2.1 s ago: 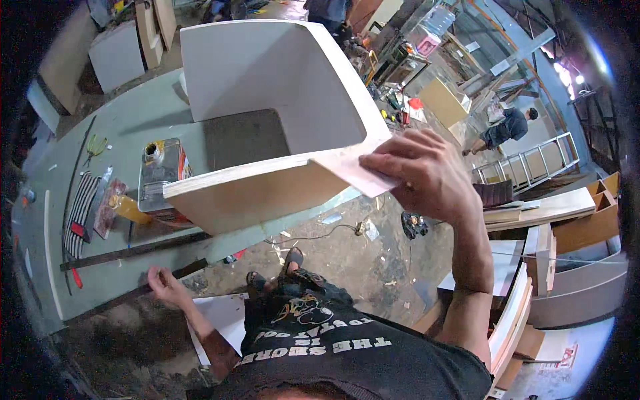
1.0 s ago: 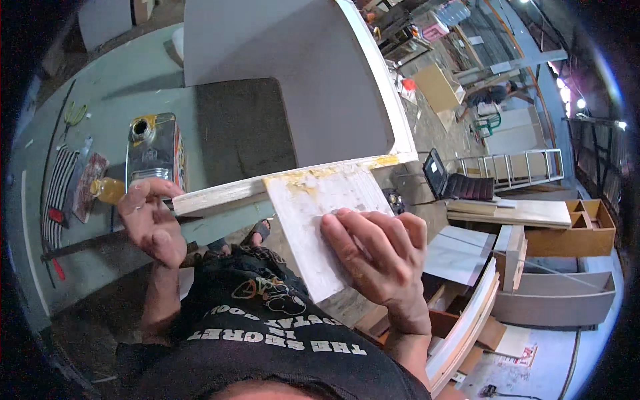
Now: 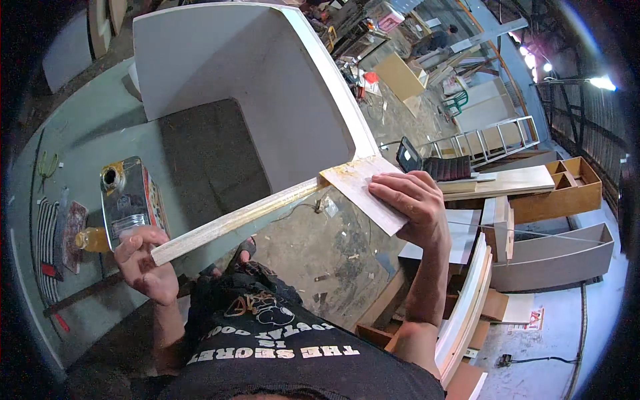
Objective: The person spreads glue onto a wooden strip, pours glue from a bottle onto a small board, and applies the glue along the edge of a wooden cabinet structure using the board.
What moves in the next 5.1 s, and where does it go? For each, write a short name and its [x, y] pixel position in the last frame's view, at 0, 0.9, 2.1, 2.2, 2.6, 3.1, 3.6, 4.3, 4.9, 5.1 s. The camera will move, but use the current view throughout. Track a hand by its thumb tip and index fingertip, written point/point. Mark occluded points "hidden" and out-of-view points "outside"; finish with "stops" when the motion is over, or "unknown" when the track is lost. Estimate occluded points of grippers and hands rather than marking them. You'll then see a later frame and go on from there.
small glue-smeared spreader board: [371, 192] [330, 231] [346, 216] [347, 231] [303, 244] [284, 250] [299, 273] [233, 283] [241, 288] [230, 280]
left hand: [146, 282]/[133, 235] [155, 275]/[132, 234] [159, 273]/[135, 236] [159, 274]/[134, 236] [163, 270]/[139, 233] [167, 266]/[145, 233] [169, 264]/[148, 235] [197, 262]/[173, 238] [194, 254]/[176, 237] [193, 256]/[176, 238]
right hand: [387, 215]/[373, 187] [346, 246]/[332, 230] [359, 240]/[347, 212] [360, 255]/[345, 229] [327, 260]/[307, 244] [304, 269]/[284, 253] [325, 287]/[298, 263] [252, 306]/[227, 281] [258, 305]/[237, 290] [250, 294]/[225, 276]

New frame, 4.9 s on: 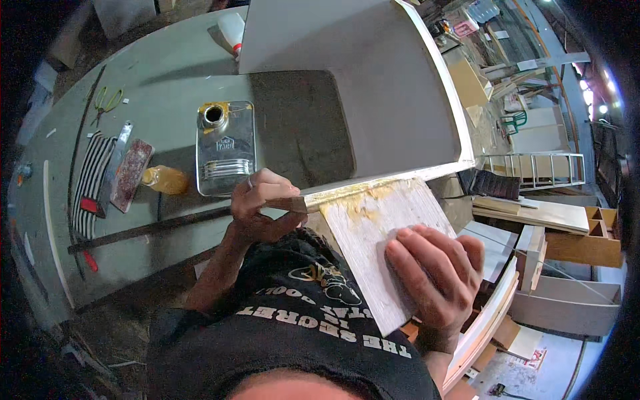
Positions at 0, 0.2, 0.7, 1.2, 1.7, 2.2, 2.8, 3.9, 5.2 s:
small glue-smeared spreader board: [390, 248] [381, 239] [377, 269] [364, 267] [380, 241] [503, 249] [476, 211] [438, 126] [420, 29]
left hand: [309, 211]/[296, 190] [309, 212]/[296, 190] [310, 208]/[299, 190] [310, 211]/[297, 191] [310, 211]/[297, 190] [286, 212]/[273, 190] [195, 185]/[192, 173] [222, 218]/[200, 221] [421, 30]/[423, 26]
right hand: [398, 266]/[391, 248] [393, 255]/[382, 234] [391, 289]/[379, 258] [379, 284]/[365, 262] [399, 261]/[389, 228] [514, 276]/[517, 256] [475, 229]/[476, 221] [446, 129]/[439, 121] [427, 30]/[414, 26]

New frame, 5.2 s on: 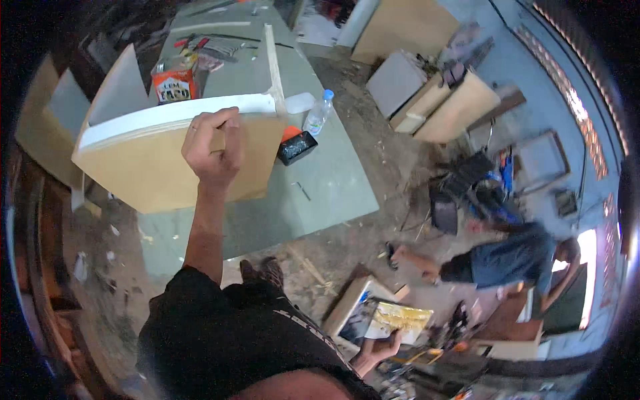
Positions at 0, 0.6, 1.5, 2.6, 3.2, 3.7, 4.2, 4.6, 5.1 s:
small glue-smeared spreader board: [399, 323] [390, 130] [330, 96] [310, 102] [315, 95] [308, 72] [310, 73] [323, 57] [301, 61]
left hand: [229, 120]/[231, 113] [271, 118]/[259, 98] [200, 110]/[197, 115] [198, 114]/[203, 118] [198, 112]/[202, 119] [199, 117]/[202, 119] [197, 117]/[198, 121] [199, 116]/[200, 124] [199, 119]/[201, 129]
right hand: [400, 330]/[402, 314] [398, 140]/[398, 119] [346, 93]/[332, 88] [328, 102]/[313, 103] [337, 93]/[316, 92] [330, 73]/[309, 69] [332, 74]/[309, 68] [344, 65]/[321, 56] [320, 64]/[302, 58]

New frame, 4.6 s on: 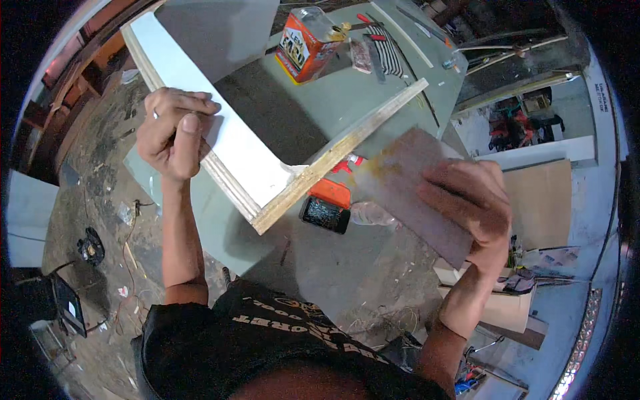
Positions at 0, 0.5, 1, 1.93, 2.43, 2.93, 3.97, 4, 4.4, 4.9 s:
small glue-smeared spreader board: [420, 193] [401, 160] [418, 173] [429, 127] [440, 141] [443, 119] [451, 103] [455, 103] [439, 105] [455, 119]
left hand: [195, 112]/[204, 117] [190, 117]/[200, 124] [190, 120]/[200, 124] [186, 122]/[196, 124] [184, 125]/[194, 124] [177, 133]/[187, 129] [175, 131]/[188, 132] [176, 131]/[189, 133] [180, 132]/[189, 134] [181, 127]/[192, 130]
right hand: [428, 229]/[419, 191] [417, 187]/[405, 161] [440, 206]/[422, 171] [439, 151]/[431, 125] [448, 172]/[442, 141] [442, 139]/[440, 123] [457, 126]/[450, 102] [459, 127]/[454, 102] [443, 125]/[441, 106] [460, 140]/[456, 120]

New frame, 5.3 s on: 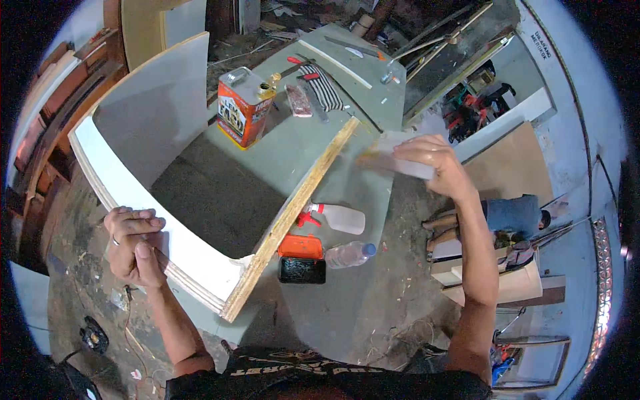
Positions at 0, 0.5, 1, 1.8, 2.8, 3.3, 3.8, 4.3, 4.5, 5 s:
small glue-smeared spreader board: [398, 155] [391, 152] [386, 125] [318, 289] [405, 310] [405, 281] [270, 338] [134, 364] [125, 358] [81, 312]
left hand: [145, 242]/[154, 236] [148, 240]/[158, 236] [150, 234]/[158, 231] [160, 226]/[163, 227] [163, 212]/[168, 209] [226, 290]/[192, 271] [217, 340]/[217, 336] outside outside [130, 355]/[136, 354]
right hand: [418, 169]/[398, 155] [422, 161]/[399, 151] [407, 134]/[390, 119] [367, 304]/[316, 289] [420, 320]/[405, 306] [410, 290]/[403, 278] [293, 341]/[274, 321] [138, 361]/[130, 350] [127, 354]/[123, 349] [80, 304]/[80, 304]

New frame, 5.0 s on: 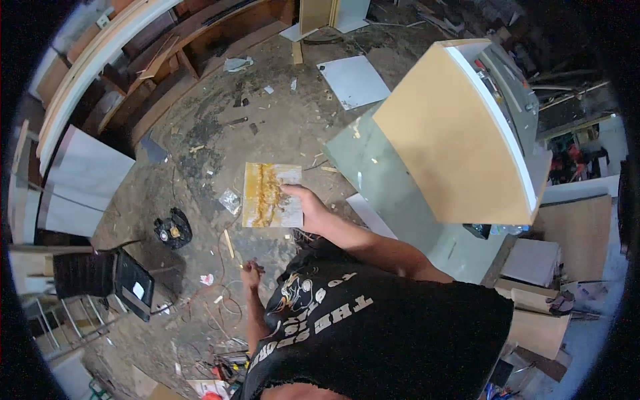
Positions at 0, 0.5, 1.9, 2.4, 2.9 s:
small glue-smeared spreader board: [273, 195] [273, 76] [364, 77] [345, 74] [341, 105]
left hand: [253, 258]/[258, 258] [212, 216]/[215, 220] outside/[341, 16] outside/[365, 22] [341, 7]/[367, 39]
right hand: [283, 185]/[271, 186] [285, 70]/[274, 73] [368, 76]/[368, 81] [341, 75]/[347, 80] [335, 107]/[343, 113]

